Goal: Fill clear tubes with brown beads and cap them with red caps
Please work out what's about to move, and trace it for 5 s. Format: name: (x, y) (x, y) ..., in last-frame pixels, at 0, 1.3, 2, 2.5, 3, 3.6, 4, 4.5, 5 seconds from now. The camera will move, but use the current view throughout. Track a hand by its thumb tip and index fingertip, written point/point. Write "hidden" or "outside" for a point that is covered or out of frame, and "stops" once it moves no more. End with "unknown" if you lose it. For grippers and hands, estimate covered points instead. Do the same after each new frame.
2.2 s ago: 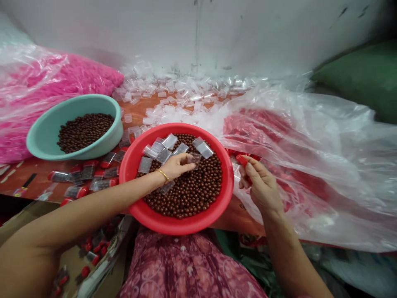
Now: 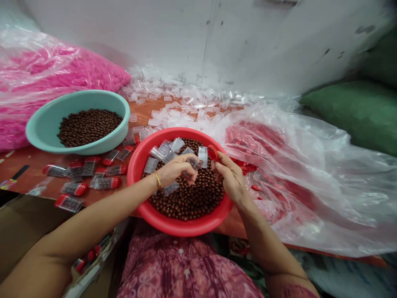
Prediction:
clear plastic tube: (194, 163) (194, 168) (199, 181) (193, 174) (147, 173) (85, 172) stops
red cap: (213, 152) (200, 164) (206, 180) (200, 173) (98, 158) (76, 165) stops
clear plastic tube: hidden hidden hidden hidden (187, 154) (187, 153) (190, 152) (193, 190) (200, 200)
red cap: hidden hidden hidden hidden (245, 167) (241, 177) stops
left hand: (195, 174)/(198, 168) (199, 179)/(199, 173) (200, 190)/(197, 187) (196, 175)/(193, 173) (120, 159)/(117, 156) (190, 158)/(182, 151) (192, 155)/(184, 151) (198, 188)/(199, 186) (196, 199)/(200, 196)
right hand: (214, 162)/(205, 152) (206, 173)/(195, 160) (210, 149)/(192, 145) (236, 152)/(206, 140) (242, 168)/(243, 166) (244, 186)/(242, 184) stops

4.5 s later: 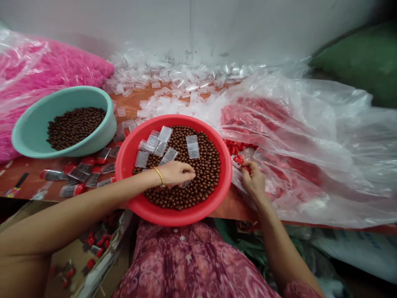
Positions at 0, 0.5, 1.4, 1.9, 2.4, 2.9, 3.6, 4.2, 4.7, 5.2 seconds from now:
clear plastic tube: (186, 180) (194, 189) (193, 171) (193, 159) (195, 160) (192, 158) (189, 161) (193, 174) (132, 171) (81, 169)
red cap: (239, 160) (239, 160) (240, 159) (248, 156) (207, 151) (204, 148) (196, 155) (200, 173) (192, 172) (86, 175)
left hand: (190, 177)/(193, 175) (189, 188)/(193, 184) (198, 164)/(195, 167) (201, 168)/(198, 160) (198, 169)/(200, 162) (200, 166)/(197, 165) (199, 166)/(195, 166) (201, 185)/(194, 184) (194, 179)/(192, 178) (90, 169)/(86, 166)
right hand: (242, 169)/(240, 167) (243, 169)/(240, 167) (244, 168)/(243, 168) (250, 164)/(246, 155) (212, 157)/(204, 148) (207, 156)/(199, 142) (204, 166)/(192, 150) (213, 151)/(195, 154) (199, 147)/(178, 131) (238, 157)/(238, 157)

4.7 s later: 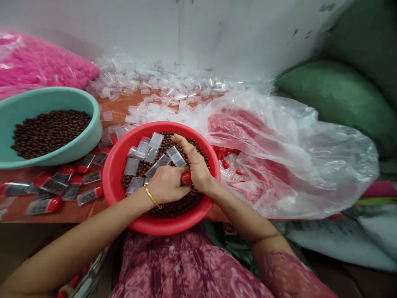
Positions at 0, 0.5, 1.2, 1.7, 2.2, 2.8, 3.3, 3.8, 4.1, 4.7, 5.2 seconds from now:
clear plastic tube: (123, 179) (59, 179) (59, 190) stops
red cap: (186, 178) (65, 186) (65, 177) stops
clear plastic tube: hidden (154, 184) (156, 183) (169, 188) (181, 168) (187, 167) (187, 171) (190, 166) (185, 167) (185, 166) (182, 167)
red cap: hidden hidden hidden hidden (235, 158) (241, 160) (223, 154) (226, 161) (215, 157) (200, 151) (199, 159)
left hand: (188, 185)/(186, 183) (73, 178)/(67, 175) (166, 172)/(162, 167) (173, 187)/(170, 189) (183, 171)/(184, 172) (189, 173)/(189, 170) (190, 179)/(189, 173) (192, 172)/(192, 171) (193, 177)/(190, 167) (194, 174)/(190, 170) (192, 177)/(189, 173)
right hand: (195, 153)/(173, 137) (226, 162)/(225, 162) (207, 160)/(203, 151) (185, 139)/(184, 127) (238, 166)/(230, 162) (240, 165)/(238, 163) (229, 157)/(224, 166) (230, 165)/(224, 172) (220, 162)/(208, 158) (198, 159)/(192, 152) (187, 172)/(193, 166)

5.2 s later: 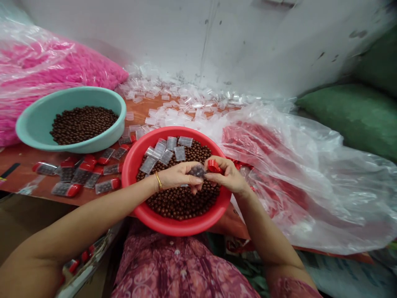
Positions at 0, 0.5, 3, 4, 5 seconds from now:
clear plastic tube: (197, 171) (196, 166) (83, 178) stops
red cap: (213, 166) (203, 158) (90, 169) stops
clear plastic tube: hidden hidden (190, 170) hidden (199, 167)
red cap: hidden hidden (245, 159) (213, 133) (210, 164)
left hand: (208, 181)/(202, 178) (207, 175)/(201, 168) (191, 178)/(180, 178) (199, 176)/(196, 178) (208, 176)/(203, 172)
right hand: (202, 177)/(207, 171) (208, 160)/(199, 157) (235, 163)/(232, 159) (212, 123)/(202, 134) (202, 172)/(200, 164)

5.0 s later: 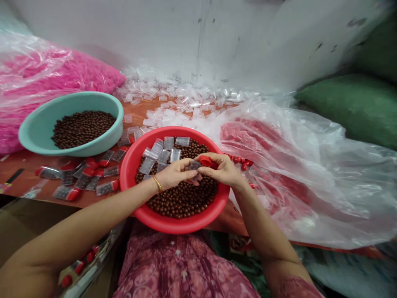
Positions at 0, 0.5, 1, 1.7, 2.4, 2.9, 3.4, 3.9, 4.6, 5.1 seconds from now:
clear plastic tube: (194, 166) (189, 161) (191, 167) (192, 177) (186, 174) (80, 171) (75, 183) stops
red cap: (205, 161) (206, 154) (197, 161) (197, 174) (194, 172) (88, 172) (84, 174) stops
clear plastic tube: hidden hidden hidden hidden hidden (168, 182) (178, 181) (184, 169) (196, 168) (194, 167)
red cap: hidden hidden hidden hidden hidden hidden (234, 164) (250, 163) (247, 167) (248, 168)
left hand: (203, 173)/(199, 170) (201, 170)/(196, 163) (199, 172)/(194, 170) (199, 186)/(188, 187) (196, 175)/(189, 177) (92, 171)/(88, 161) (175, 181)/(177, 182) (185, 173)/(176, 172) (202, 169)/(197, 170) (194, 171)/(191, 171)
right hand: (197, 170)/(196, 162) (208, 150)/(199, 153) (200, 168)/(189, 154) (208, 150)/(192, 160) (234, 142)/(199, 140) (231, 164)/(226, 161) (237, 166)/(237, 167) (246, 168)/(246, 167) (242, 171)/(242, 170) (241, 172)/(241, 171)

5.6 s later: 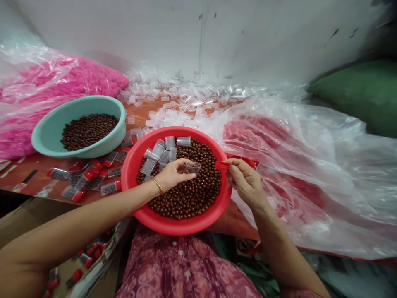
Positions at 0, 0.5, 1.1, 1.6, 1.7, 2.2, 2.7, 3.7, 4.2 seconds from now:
clear plastic tube: (192, 167) (195, 168) (196, 168) (194, 169) (194, 172) (192, 171) (196, 175) hidden hidden
red cap: (221, 166) (198, 161) (199, 158) (194, 162) (193, 165) (190, 165) (196, 174) hidden hidden
clear plastic bag of red caps: (290, 162) (290, 162) (290, 162) (290, 162) (290, 162) (290, 162) (290, 162) (306, 167) (311, 174)
left hand: (199, 177)/(195, 166) (201, 179)/(198, 169) (201, 175)/(197, 172) (199, 175)/(196, 172) (199, 178)/(196, 176) (195, 180)/(191, 177) (195, 184)/(195, 180) unknown
right hand: (229, 166)/(222, 165) (203, 162)/(196, 157) (207, 163)/(198, 155) (207, 170)/(193, 160) (205, 176)/(191, 166) (201, 174)/(185, 163) (201, 175)/(186, 161) (252, 141)/(250, 150) (261, 128)/(274, 118)

